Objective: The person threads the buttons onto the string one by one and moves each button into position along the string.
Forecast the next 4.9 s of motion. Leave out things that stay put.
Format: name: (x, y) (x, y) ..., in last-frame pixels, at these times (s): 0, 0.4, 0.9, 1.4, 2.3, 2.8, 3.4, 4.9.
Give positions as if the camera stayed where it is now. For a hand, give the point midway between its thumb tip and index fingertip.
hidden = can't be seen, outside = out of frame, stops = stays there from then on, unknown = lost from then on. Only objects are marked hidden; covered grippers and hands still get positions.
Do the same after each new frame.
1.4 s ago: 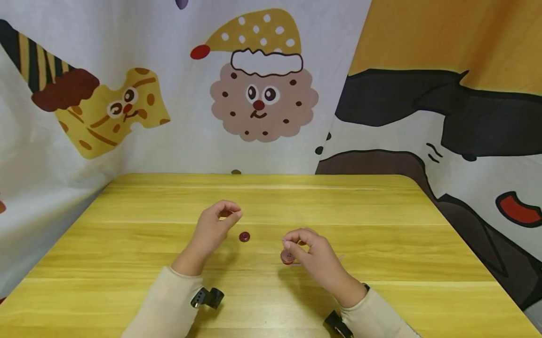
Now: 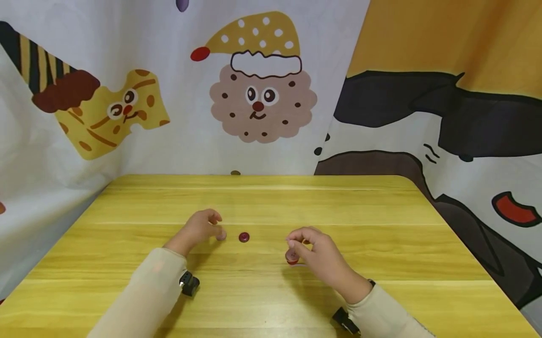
pale pink button: (222, 236) (222, 236) (222, 236) (222, 235) (223, 235) (224, 234) (224, 229) (248, 222)
left hand: (223, 229) (224, 233) (225, 238) (225, 240) (225, 239) (225, 238) (225, 231) (252, 226)

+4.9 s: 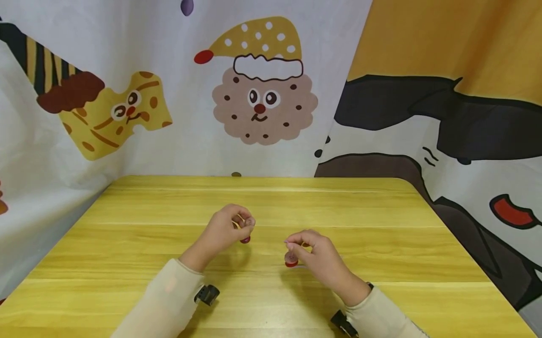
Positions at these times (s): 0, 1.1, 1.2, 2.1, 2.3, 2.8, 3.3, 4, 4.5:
pale pink button: (250, 223) (272, 232) (274, 233) (278, 238) (279, 238) stops
left hand: (253, 226) (276, 237) (277, 237) (283, 242) (283, 243) stops

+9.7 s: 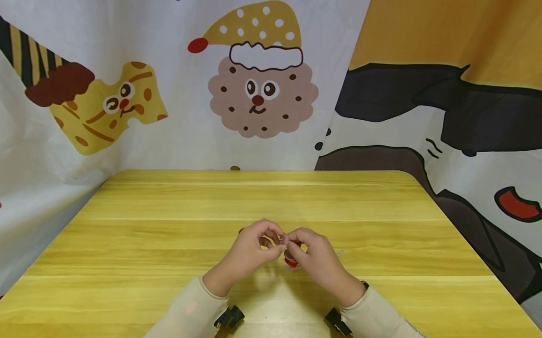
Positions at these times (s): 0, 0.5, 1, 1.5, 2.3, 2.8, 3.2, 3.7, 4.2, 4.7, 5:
pale pink button: (285, 239) (286, 239) (285, 241) (285, 243) (282, 242) (284, 243) (282, 247) (281, 252) (283, 254) hidden hidden
string with threaded buttons: (290, 260) (291, 259) (290, 259) (282, 257) (279, 258) (280, 259) (282, 260) (282, 261) (285, 260) stops

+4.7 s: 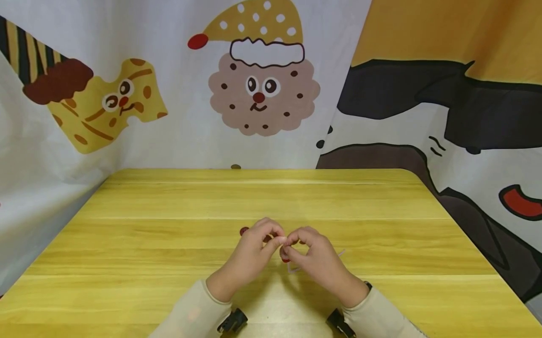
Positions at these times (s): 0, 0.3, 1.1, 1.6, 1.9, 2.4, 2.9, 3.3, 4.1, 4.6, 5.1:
left hand: (287, 242) (285, 239) (283, 238) (274, 227) (263, 218) (250, 211) (247, 210) (247, 212) (247, 224) (249, 227) (251, 232)

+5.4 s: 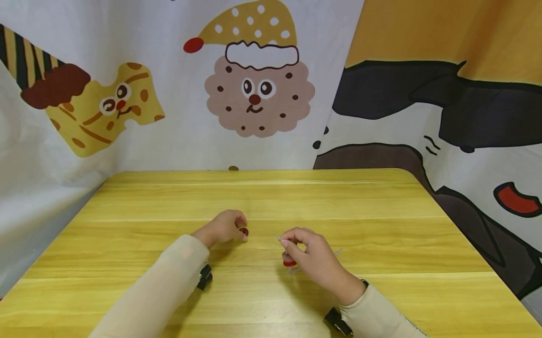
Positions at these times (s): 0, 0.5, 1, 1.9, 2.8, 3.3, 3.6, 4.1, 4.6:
dark red button: (244, 232) (244, 232) (244, 231) (244, 225) (247, 219) (253, 218) (256, 220) (262, 223) (266, 227)
left hand: (247, 234) (248, 236) (246, 235) (246, 229) (250, 223) (256, 222) (260, 223) (266, 226) (270, 230)

